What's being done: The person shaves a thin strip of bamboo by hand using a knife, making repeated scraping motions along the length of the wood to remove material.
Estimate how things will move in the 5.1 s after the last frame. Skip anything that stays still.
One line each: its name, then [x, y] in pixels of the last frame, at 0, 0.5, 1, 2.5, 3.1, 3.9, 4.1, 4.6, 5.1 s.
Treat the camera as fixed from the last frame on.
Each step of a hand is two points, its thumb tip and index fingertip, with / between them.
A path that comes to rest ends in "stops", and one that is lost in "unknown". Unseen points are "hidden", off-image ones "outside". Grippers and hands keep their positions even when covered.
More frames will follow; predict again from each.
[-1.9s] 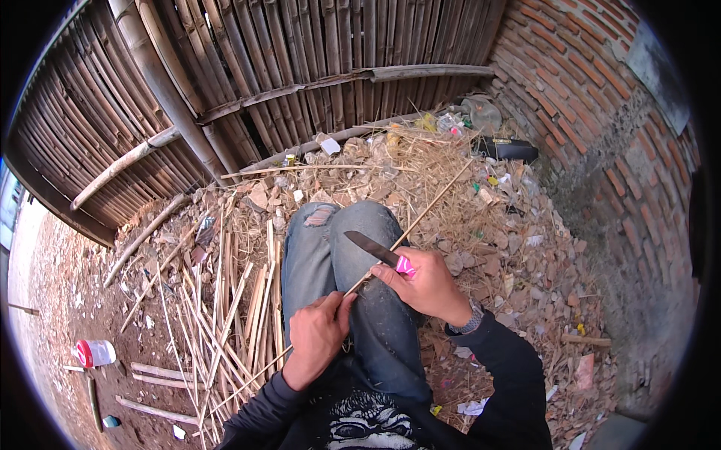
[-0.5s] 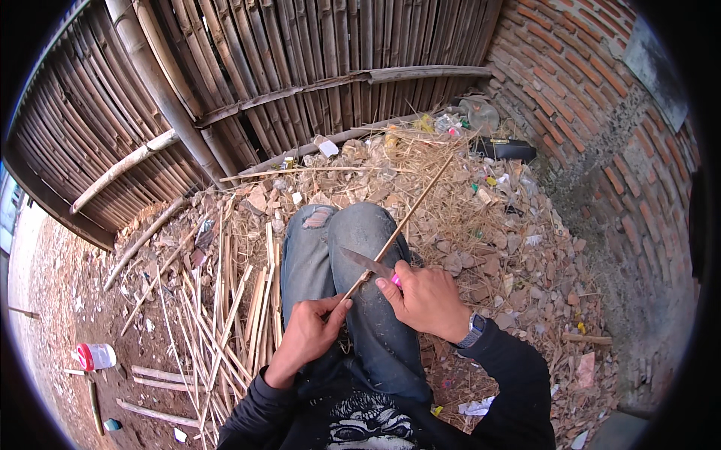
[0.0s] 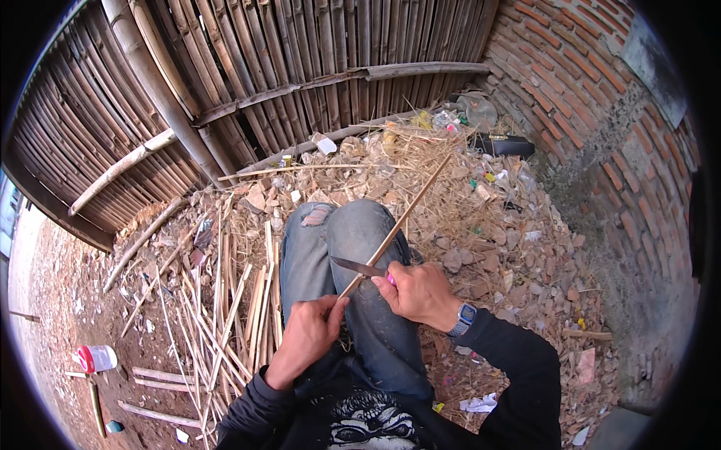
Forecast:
knife with pink handle: [376, 272] [376, 268] [483, 176] [428, 194] [405, 214] [408, 254] [407, 242] [425, 225] [416, 216]
thin bamboo strip: [356, 281] [357, 279] [340, 310] [348, 315] [351, 307] [343, 312] [338, 307] [335, 307] [332, 309]
left hand: [345, 303]/[340, 304] [342, 306]/[335, 310] [311, 350]/[310, 351] [323, 349]/[329, 372] [326, 347]/[329, 370] [318, 351]/[322, 373] [312, 345]/[315, 369] [310, 346]/[312, 371] [306, 348]/[307, 372]
right hand: [376, 281]/[400, 283] [375, 276]/[399, 279] [480, 178]/[486, 198] [405, 201]/[418, 202] [411, 217]/[430, 231] [407, 259]/[429, 267] [406, 246]/[429, 254] [430, 223]/[449, 239] [421, 212]/[442, 221]

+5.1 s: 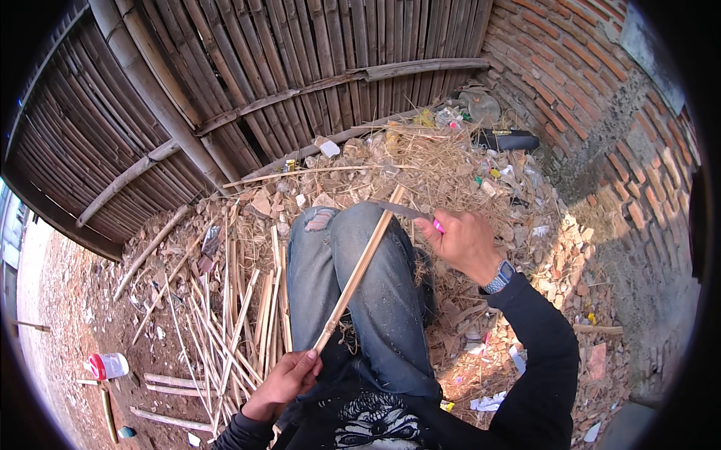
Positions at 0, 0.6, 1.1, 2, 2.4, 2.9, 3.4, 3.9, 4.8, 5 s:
knife with pink handle: [420, 216] [440, 189] [379, 281] [372, 287] [382, 258] [465, 140] [393, 253] [475, 170] [406, 190] [400, 177]
thin bamboo strip: [338, 312] [340, 312] [365, 298] [359, 301] [351, 308] [351, 326] [351, 297] [364, 327] [353, 299] [349, 293]
left hand: [313, 351]/[314, 375] [314, 345]/[326, 368] [349, 321]/[353, 341] [345, 324]/[348, 343] [333, 335]/[335, 358] [322, 360]/[323, 382] [338, 322]/[343, 342] [337, 360]/[337, 379] [337, 320]/[332, 343] [332, 318]/[327, 341]
right hand: [424, 213]/[447, 221] [438, 191]/[456, 213] [372, 291]/[401, 290] [367, 296]/[400, 292] [377, 264]/[410, 259] [457, 146]/[471, 165] [395, 254]/[417, 262] [463, 172]/[473, 188] [400, 202]/[424, 206] [396, 187]/[423, 192]

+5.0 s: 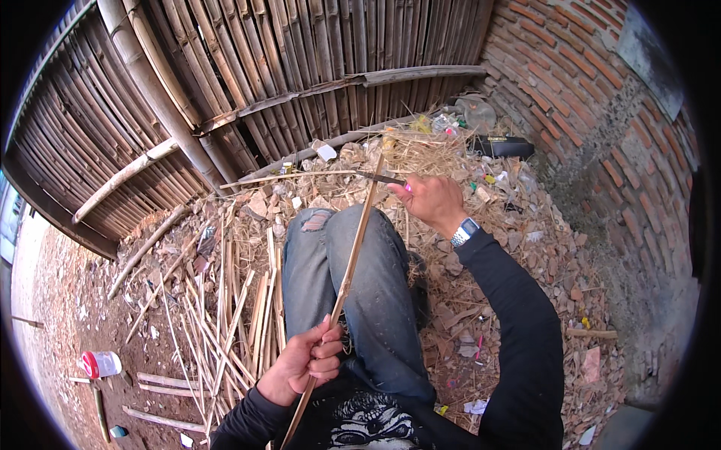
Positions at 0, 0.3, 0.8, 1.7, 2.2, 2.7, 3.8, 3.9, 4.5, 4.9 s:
knife with pink handle: [394, 181] [395, 172] [400, 169] [389, 242] [372, 249] [382, 276] [354, 153] [362, 139] [348, 150] [351, 171]
thin bamboo strip: [344, 294] [339, 298] [343, 309] [355, 309] [359, 299] [360, 298] [334, 182] [343, 176] [328, 181] [332, 173]
left hand: [326, 318]/[322, 341] [320, 328]/[315, 351] [321, 338]/[316, 360] [336, 337]/[328, 356] [343, 319]/[336, 341] [344, 318]/[339, 340] [326, 186]/[331, 202] [333, 186]/[337, 203] [320, 194]/[327, 180] [322, 193]/[331, 176]
right hand: [391, 191]/[416, 196] [391, 180]/[417, 189] [408, 167]/[415, 179] [394, 239]/[405, 259] [381, 254]/[392, 268] [389, 272]/[403, 296] [353, 167]/[373, 173] [355, 159]/[375, 168] [356, 148]/[364, 152] [349, 175]/[366, 186]

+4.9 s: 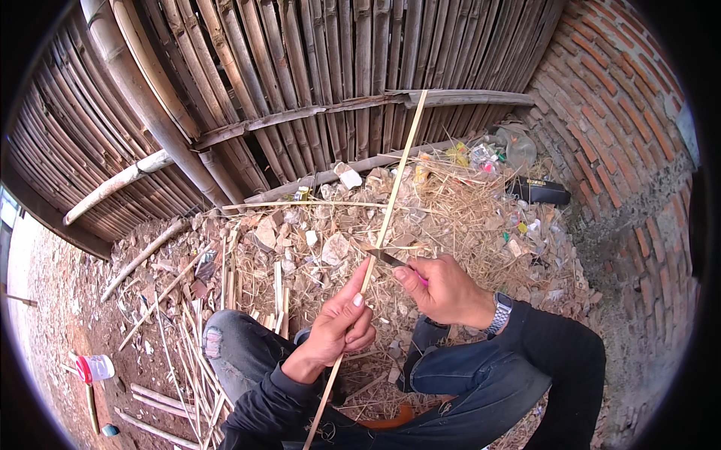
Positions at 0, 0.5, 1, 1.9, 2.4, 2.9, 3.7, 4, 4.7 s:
knife with pink handle: [398, 263] [393, 262] [436, 216] [399, 255] [387, 260] [400, 259] [411, 275] [416, 258] [496, 185]
thin bamboo strip: [372, 262] [376, 260] [363, 262] [387, 277] [383, 283] [389, 290] [400, 302] [399, 302] [355, 267]
left hand: [359, 295]/[369, 261] [371, 304]/[373, 264] [349, 292]/[368, 265] [383, 316]/[377, 282] [374, 307]/[380, 301] [382, 311]/[385, 298] [390, 318]/[404, 318] [384, 314]/[405, 318] [345, 290]/[360, 278]
right hand: [397, 274]/[413, 282] [394, 274]/[414, 287] [419, 231]/[432, 255] [405, 271]/[411, 263] [409, 269]/[398, 255] [415, 272]/[421, 265] [413, 291]/[424, 288] [410, 293]/[420, 296] [497, 190]/[486, 190]

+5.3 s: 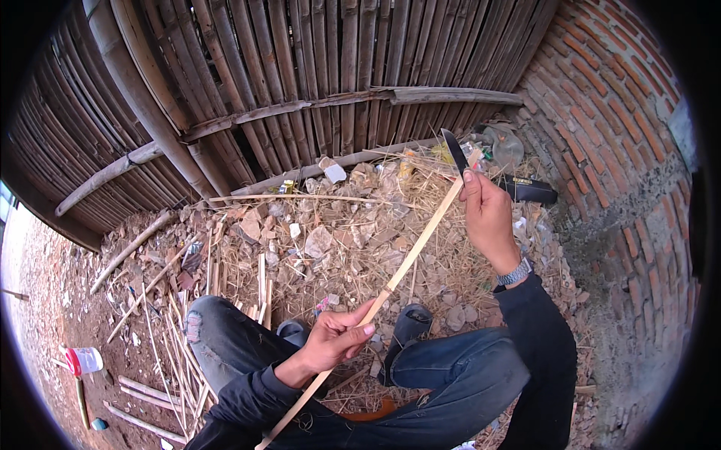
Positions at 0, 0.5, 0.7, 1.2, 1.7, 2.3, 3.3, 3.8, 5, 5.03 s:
knife with pink handle: [463, 165] [372, 244] [366, 251] [404, 219] [375, 256] [407, 213] [381, 245] [365, 256] [371, 232] [375, 229]
thin bamboo strip: [383, 296] [365, 274] [359, 275] [367, 271] [367, 280] [355, 268] [358, 269] [347, 265] [361, 273] [365, 273]
left hand: [371, 329]/[380, 299] [357, 310]/[366, 282] [351, 306]/[362, 280] [359, 308]/[361, 278] [364, 310]/[360, 283] [347, 300]/[352, 272] [348, 302]/[357, 273] [337, 295]/[352, 268] [357, 310]/[359, 276] [358, 311]/[362, 277]
right hand: [466, 175]/[465, 193] [382, 248]/[391, 265] [376, 253]/[385, 275] [398, 242]/[402, 266] [377, 270]/[386, 271] [409, 220]/[415, 232] [387, 246]/[395, 283] [369, 273]/[382, 272] [373, 243]/[397, 245] [375, 240]/[398, 242]

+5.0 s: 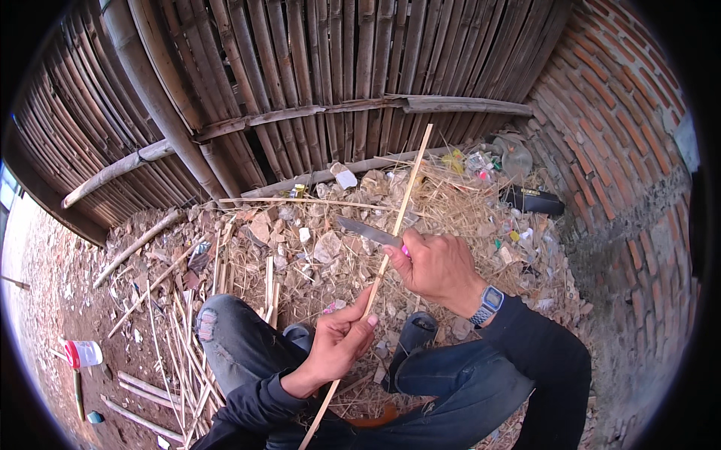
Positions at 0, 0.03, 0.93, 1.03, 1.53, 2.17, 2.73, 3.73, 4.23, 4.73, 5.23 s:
knife with pink handle: [389, 240] [393, 237] [444, 204] [406, 241] [440, 198] [384, 268] [445, 192] [433, 224] [421, 214] [409, 248] [385, 275]
thin bamboo strip: [377, 280] [381, 280] [392, 290] [383, 286] [383, 284] [379, 284] [375, 289] [371, 294] [366, 287] [368, 288] [367, 293]
left hand: [372, 316]/[375, 283] [373, 318]/[377, 284] [370, 321]/[389, 296] [367, 319]/[385, 293] [358, 317]/[383, 299] [358, 316]/[379, 295] [364, 327]/[365, 297] [359, 336]/[362, 305] [355, 326]/[359, 295] [357, 324]/[359, 291] [360, 320]/[357, 288]
right hand: [391, 251]/[413, 254] [393, 249]/[415, 251] [448, 212]/[450, 229] [426, 235]/[433, 248] [447, 209]/[445, 229] [403, 266]/[409, 272] [447, 204]/[453, 217] [451, 221]/[456, 244] [416, 241]/[430, 261] [391, 271]/[398, 271] [386, 291]/[389, 288]

